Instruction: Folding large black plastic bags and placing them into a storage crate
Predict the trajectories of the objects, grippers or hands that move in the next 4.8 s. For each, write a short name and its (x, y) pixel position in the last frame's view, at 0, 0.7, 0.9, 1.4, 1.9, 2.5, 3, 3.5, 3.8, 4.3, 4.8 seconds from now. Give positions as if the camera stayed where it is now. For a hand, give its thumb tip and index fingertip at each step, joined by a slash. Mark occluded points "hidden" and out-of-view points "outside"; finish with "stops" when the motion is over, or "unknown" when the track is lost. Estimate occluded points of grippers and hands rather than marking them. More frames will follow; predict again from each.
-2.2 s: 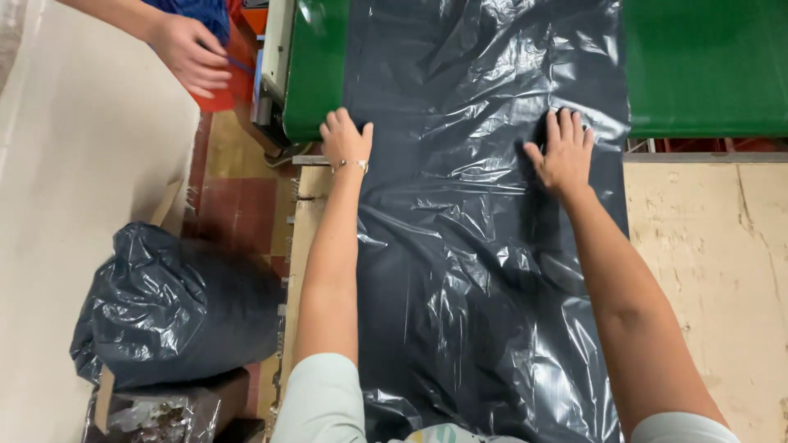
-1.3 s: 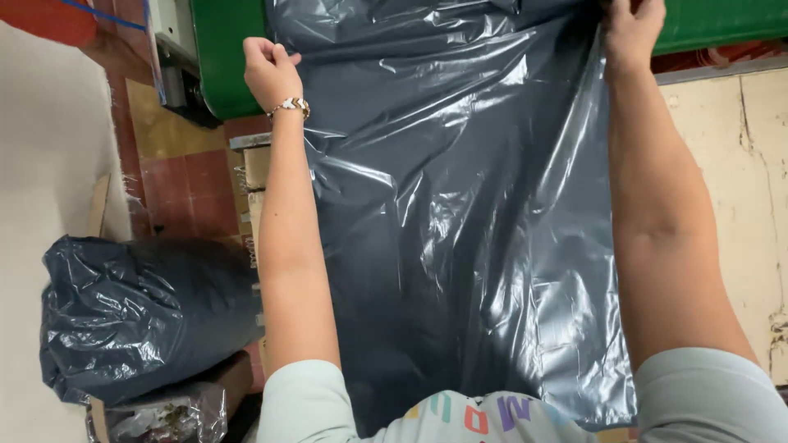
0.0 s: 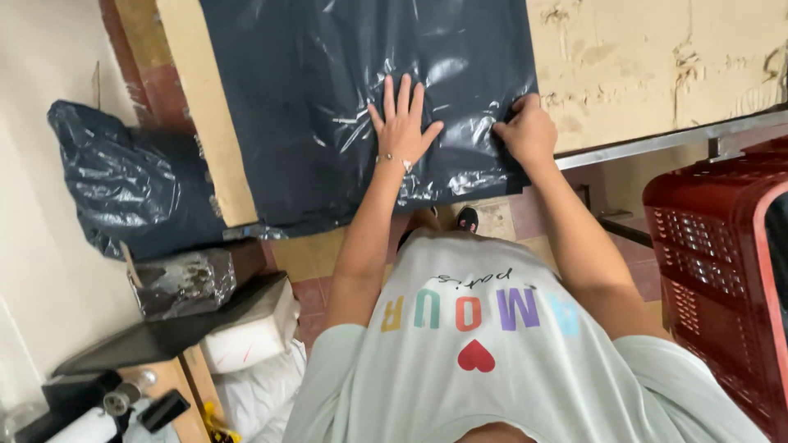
large black plastic bag: (369, 49) (370, 17) outside outside (386, 89) (385, 26) (398, 11) (379, 22) (385, 1) (378, 57) (409, 105)
left hand: (440, 126)/(422, 86) (289, 168)/(264, 178) (286, 160)/(275, 170) (263, 179)/(269, 185) (272, 297)/(273, 280) outside outside outside (223, 111)/(227, 115) (281, 248)/(293, 250) (325, 262)/(334, 258)
right hand: (499, 127)/(517, 110) (507, 104)/(544, 87) (503, 104)/(533, 88) (509, 102)/(515, 103) (595, 213)/(601, 220) (494, 110)/(496, 116) unknown

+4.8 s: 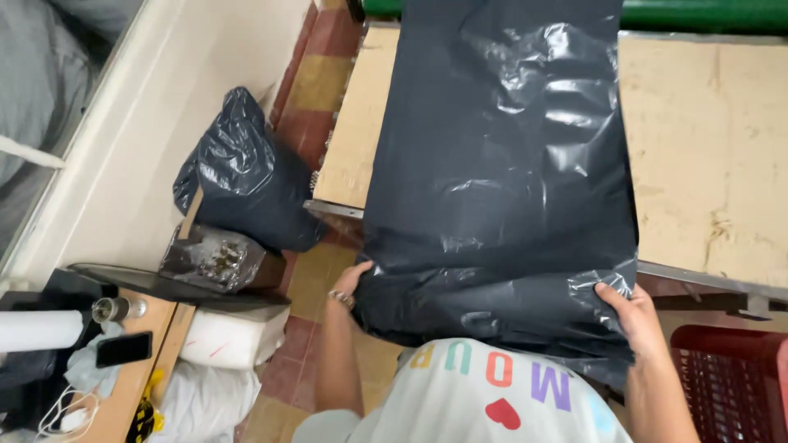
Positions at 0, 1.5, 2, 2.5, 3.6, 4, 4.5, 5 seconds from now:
large black plastic bag: (505, 160) (496, 83) (490, 96) (495, 107) (491, 112) (492, 117) (488, 124) (490, 114)
left hand: (371, 261)/(377, 267) (375, 150)/(372, 154) (364, 177)/(358, 173) (418, 177)/(411, 150) (492, 94)/(494, 64) (448, 79)/(446, 58) (379, 63)/(383, 51) (415, 46)/(413, 39)
right hand: (599, 285)/(601, 282) (606, 171)/(617, 172) (603, 196)/(614, 187) (546, 194)/(551, 166) (584, 45)/(606, 31) (605, 52)/(601, 42) (617, 102)/(590, 93) (596, 61)/(599, 49)

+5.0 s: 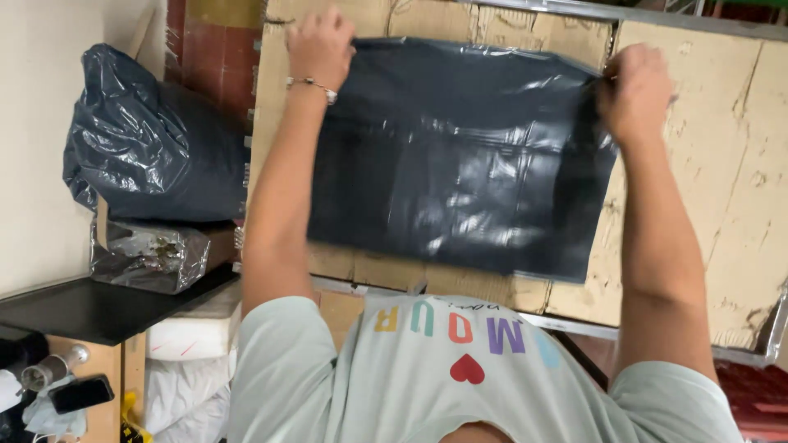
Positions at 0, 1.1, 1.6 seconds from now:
large black plastic bag: (462, 160) (455, 194) (471, 201)
left hand: (353, 48)/(348, 40) (408, 200)/(393, 156) (390, 271)/(377, 260)
right hand: (607, 87)/(615, 73) (504, 189)/(535, 155) (406, 266)/(406, 236)

